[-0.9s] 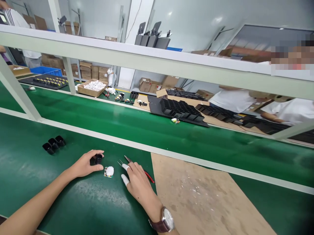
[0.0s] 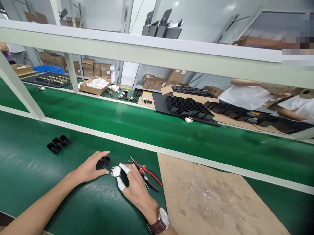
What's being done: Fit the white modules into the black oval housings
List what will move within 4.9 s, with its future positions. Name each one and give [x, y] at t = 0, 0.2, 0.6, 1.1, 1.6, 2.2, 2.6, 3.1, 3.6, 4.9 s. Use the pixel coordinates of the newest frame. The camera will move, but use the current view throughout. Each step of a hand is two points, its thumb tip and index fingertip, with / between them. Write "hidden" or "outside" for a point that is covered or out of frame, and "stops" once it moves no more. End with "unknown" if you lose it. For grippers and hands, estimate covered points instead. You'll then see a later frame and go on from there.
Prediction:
black oval housing: [104, 163] [107, 164] [106, 165] [106, 166] [109, 167] [111, 170] [112, 171] [113, 172] [110, 172] [108, 178]
left hand: [107, 170]/[110, 152] [109, 171]/[111, 153] [109, 172]/[112, 154] [110, 171]/[112, 156] [111, 172]/[115, 159] [113, 174]/[118, 163] [115, 176]/[119, 164] [115, 177]/[119, 166] [114, 178]/[116, 167] [111, 180]/[118, 177]
right hand: [122, 175]/[119, 164] [124, 173]/[120, 164] [126, 175]/[124, 162] [126, 174]/[123, 163] [126, 176]/[123, 165] [124, 177]/[125, 162] [124, 177]/[125, 161] [123, 180]/[122, 171] [114, 181]/[113, 175] [119, 181]/[113, 171]

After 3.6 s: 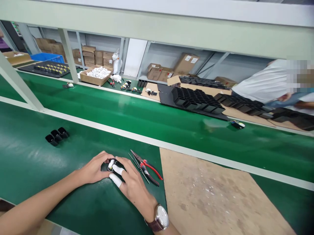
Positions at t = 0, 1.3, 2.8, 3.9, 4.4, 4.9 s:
metal tweezers: [139, 168] [139, 168] [139, 168] [117, 169] stops
left hand: [114, 171]/[116, 161] [110, 173]/[118, 170] [110, 174]/[118, 167] [113, 173]/[117, 157] stops
right hand: [114, 175]/[113, 169] [118, 175]/[112, 165] [125, 168]/[125, 158] [129, 176]/[123, 180] [130, 178]/[121, 176] [129, 178]/[120, 174]

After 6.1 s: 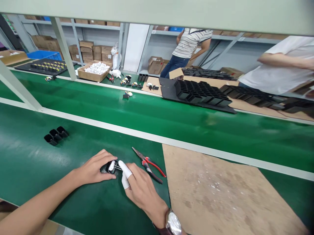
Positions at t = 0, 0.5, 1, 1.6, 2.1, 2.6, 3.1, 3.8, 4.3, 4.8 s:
black oval housing: [110, 167] [111, 168] [104, 170] [103, 171] [103, 167] [102, 170] [101, 168] [101, 168] [104, 169] [108, 167]
white module with circuit board: [112, 166] [111, 166] [108, 168] [107, 168] [107, 166] [106, 168] [106, 166] [107, 166] [109, 167] [108, 160]
metal tweezers: [119, 168] [123, 162] [120, 165] [124, 177] [138, 168] stops
left hand: [115, 176]/[119, 159] [114, 177]/[119, 160] [112, 176]/[120, 166] [112, 175]/[119, 167] [112, 175]/[112, 165] [111, 173]/[113, 164] [112, 174]/[113, 165] [112, 174]/[113, 165] [112, 174]/[114, 165] [111, 161]/[111, 158]
right hand: [131, 177]/[122, 177] [132, 170]/[124, 160] [128, 172]/[120, 163] [119, 175]/[120, 159] [122, 173]/[116, 163] [120, 173]/[115, 162] [119, 174]/[113, 166] [120, 174]/[113, 166] [120, 174]/[116, 163] [121, 173]/[119, 160]

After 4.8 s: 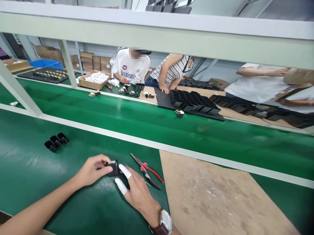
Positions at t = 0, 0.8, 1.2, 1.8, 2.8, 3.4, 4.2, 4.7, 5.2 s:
black oval housing: [112, 169] [108, 157] [130, 180] [127, 130] [168, 135] stops
white module with circuit board: [113, 163] hidden hidden [129, 128] [169, 133] stops
black oval housing: [63, 138] [63, 138] [63, 138] [63, 138] [61, 137] [77, 138] [74, 141] [108, 154] [107, 157]
black oval housing: [56, 142] [56, 142] [56, 142] [56, 142] [55, 140] [71, 139] stops
left hand: [111, 167]/[111, 164] [103, 149]/[102, 150] [113, 166]/[111, 158] [111, 125]/[107, 121] [65, 141]/[55, 130] [77, 144]/[80, 133] [78, 143]/[75, 140] [112, 161]/[113, 148] [109, 161]/[113, 147]
right hand: [121, 179]/[119, 165] [123, 182]/[115, 178] [120, 182]/[116, 175] [117, 190]/[120, 187] [122, 183]/[115, 185] [120, 181]/[115, 183] [118, 181]/[114, 183] [118, 183]/[114, 183] [136, 170]/[132, 170]

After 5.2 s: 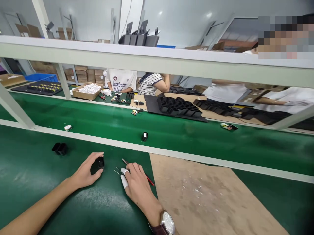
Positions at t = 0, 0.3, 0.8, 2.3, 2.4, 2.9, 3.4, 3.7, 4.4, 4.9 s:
black oval housing: [99, 164] [97, 167] [100, 166] [98, 170] [98, 171] [93, 166] [92, 165] [92, 165] [96, 169] [97, 170]
white module with circuit board: [68, 127] [68, 127] [68, 127] [68, 127] [82, 134] [73, 159] [82, 165] [89, 161] [82, 163] [85, 163]
left hand: [100, 168]/[104, 153] [100, 170]/[102, 154] [102, 171]/[103, 157] [99, 181]/[104, 161] [99, 181]/[103, 161] [94, 176]/[95, 165] [96, 176]/[98, 157] [96, 171]/[98, 156] [97, 172]/[99, 152] [97, 173]/[100, 153]
right hand: [127, 175]/[123, 175] [128, 171]/[124, 173] [123, 177]/[116, 173] [100, 145]/[99, 137] [99, 140]/[100, 132] [102, 160]/[101, 150] [107, 174]/[103, 161] [109, 172]/[105, 162] [107, 177]/[103, 164] [107, 177]/[104, 163]

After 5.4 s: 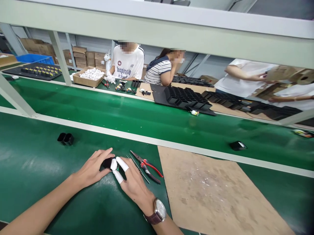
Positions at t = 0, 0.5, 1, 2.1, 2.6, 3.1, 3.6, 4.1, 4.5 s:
metal tweezers: [139, 169] [139, 169] [139, 169] [139, 169] [139, 169] [139, 169] [139, 169] [129, 161] [117, 166]
black oval housing: [107, 163] [109, 164] [111, 169] [106, 170] [106, 171] [106, 171] [107, 171] [109, 167] [108, 168]
left hand: [109, 166]/[112, 148] [109, 169]/[112, 149] [107, 173]/[115, 151] [107, 174]/[116, 153] [108, 175]/[116, 154] [108, 175]/[116, 153] [107, 175]/[116, 153] [108, 172]/[114, 152] [111, 172]/[114, 151]
right hand: [118, 170]/[116, 157] [115, 173]/[112, 162] [114, 173]/[113, 161] [116, 174]/[110, 166] [115, 174]/[108, 166] [116, 173]/[111, 163] [115, 174]/[109, 164] [132, 164]/[129, 162] [126, 170]/[119, 165]

